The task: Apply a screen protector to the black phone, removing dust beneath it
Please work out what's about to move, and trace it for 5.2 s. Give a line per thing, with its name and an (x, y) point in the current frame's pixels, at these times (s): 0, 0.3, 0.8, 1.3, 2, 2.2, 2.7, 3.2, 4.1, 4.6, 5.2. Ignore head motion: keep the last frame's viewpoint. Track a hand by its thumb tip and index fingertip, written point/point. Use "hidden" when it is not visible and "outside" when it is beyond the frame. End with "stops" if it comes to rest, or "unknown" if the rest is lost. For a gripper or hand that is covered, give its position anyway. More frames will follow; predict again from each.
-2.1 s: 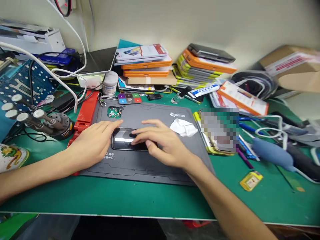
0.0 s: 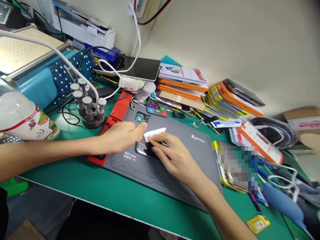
white cleaning cloth: (154, 135) (153, 140) (152, 138) (151, 135) (156, 144) (152, 145) (148, 138) (151, 131) (148, 145) (184, 152) (195, 157)
left hand: (149, 123)/(133, 143) (149, 124)/(132, 143) (147, 122)/(130, 137) (148, 124)/(131, 136) (149, 124)/(133, 141) (149, 124)/(133, 140) (149, 123)/(131, 138) (149, 122)/(131, 138) (149, 122)/(130, 134) (152, 128)/(134, 140) (149, 152)/(150, 134)
right hand: (155, 150)/(145, 141) (156, 158)/(146, 148) (153, 155)/(143, 146) (153, 151)/(144, 146) (159, 165)/(148, 153) (155, 165)/(145, 151) (148, 153)/(138, 148) (149, 143)/(141, 143) (147, 159)/(138, 151) (186, 169)/(176, 160) (205, 168)/(201, 169)

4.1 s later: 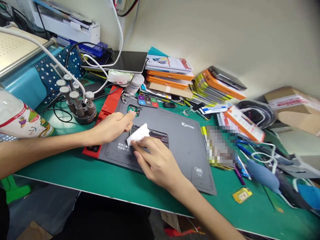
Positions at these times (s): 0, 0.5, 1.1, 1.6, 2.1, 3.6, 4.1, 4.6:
white cleaning cloth: (138, 135) (171, 137) (180, 140) (183, 144) (180, 141) stops
left hand: (137, 112)/(120, 125) (140, 118)/(125, 131) (141, 141)/(141, 125) (143, 140)/(145, 130) (140, 141)/(146, 132) (138, 144)/(147, 132) (139, 142)/(150, 132) (139, 142)/(145, 131)
right hand: (138, 147)/(131, 141) (175, 153)/(166, 145) (192, 150)/(189, 151) (185, 146)/(173, 134) (173, 147)/(167, 140) (177, 152)/(166, 147) (182, 151)/(169, 147) (184, 150)/(172, 146)

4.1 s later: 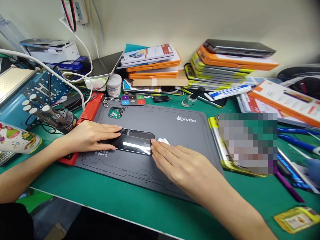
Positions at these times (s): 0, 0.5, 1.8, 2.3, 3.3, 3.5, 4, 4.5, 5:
right hand: (164, 155)/(152, 151) (167, 154)/(155, 149) (164, 156)/(154, 150) (166, 155)/(154, 150) (169, 155)/(153, 150) (169, 155)/(154, 150) (172, 159)/(155, 155) (169, 158)/(154, 155) (170, 156)/(154, 151)

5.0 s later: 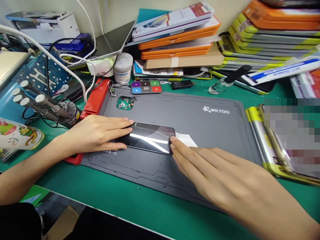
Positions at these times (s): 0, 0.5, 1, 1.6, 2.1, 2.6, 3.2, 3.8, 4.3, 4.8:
clear screen protector: (150, 137) (148, 137) (147, 137) (142, 140) (141, 139) (143, 140) (145, 140) (145, 140) (145, 139) (145, 137)
left hand: (124, 147)/(133, 133) (123, 146)/(133, 131) (124, 148)/(132, 130) (123, 149)/(131, 132) (123, 149)/(130, 132) (123, 149)/(131, 132) (124, 149)/(128, 131) (124, 149)/(135, 116) (124, 149)/(135, 120) (123, 145)/(132, 118)
right hand: (198, 158)/(173, 150) (195, 157)/(173, 148) (190, 157)/(173, 150) (171, 153)/(164, 128) (172, 152)/(164, 128) (174, 152)/(163, 134) (174, 150)/(170, 128) stops

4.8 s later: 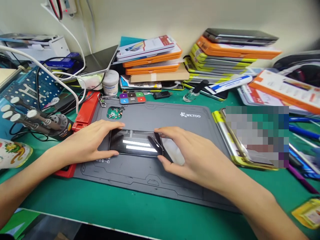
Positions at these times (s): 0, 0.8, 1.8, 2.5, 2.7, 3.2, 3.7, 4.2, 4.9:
clear screen protector: (136, 143) (138, 142) (139, 141) (141, 140) (142, 139) (143, 137) (143, 137) (140, 140) (137, 142)
left hand: (117, 153)/(123, 127) (118, 152)/(123, 126) (119, 153)/(125, 120) (118, 150)/(126, 119) (116, 151)/(126, 121) (114, 148)/(125, 121) (111, 148)/(124, 123) (116, 150)/(126, 125) (117, 153)/(123, 127)
right hand: (163, 153)/(156, 132) (164, 151)/(156, 133) (164, 152)/(158, 137) (165, 155)/(159, 131) (165, 151)/(161, 132) (169, 146)/(162, 129) (169, 145)/(162, 129) (167, 150)/(162, 140) (167, 154)/(157, 137)

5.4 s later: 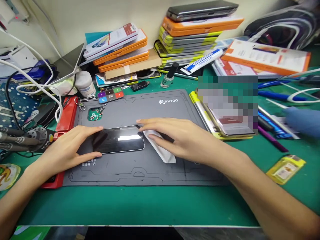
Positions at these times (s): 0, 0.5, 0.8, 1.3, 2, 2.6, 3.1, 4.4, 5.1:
white cleaning cloth: (161, 147) (161, 147) (161, 147) (161, 147) (161, 147) (161, 147) (161, 147) (155, 144) (135, 155)
clear screen protector: (119, 140) (119, 140) (117, 142) (116, 144) (116, 144) (117, 144) (117, 145) (112, 148) (112, 148)
right hand: (153, 135)/(140, 131) (158, 140)/(145, 144) (154, 143)/(143, 149) (151, 133)/(137, 132) (154, 138)/(140, 139) (154, 148)/(136, 143) (153, 163)/(142, 161) (160, 156)/(149, 150) (139, 174)/(130, 156)

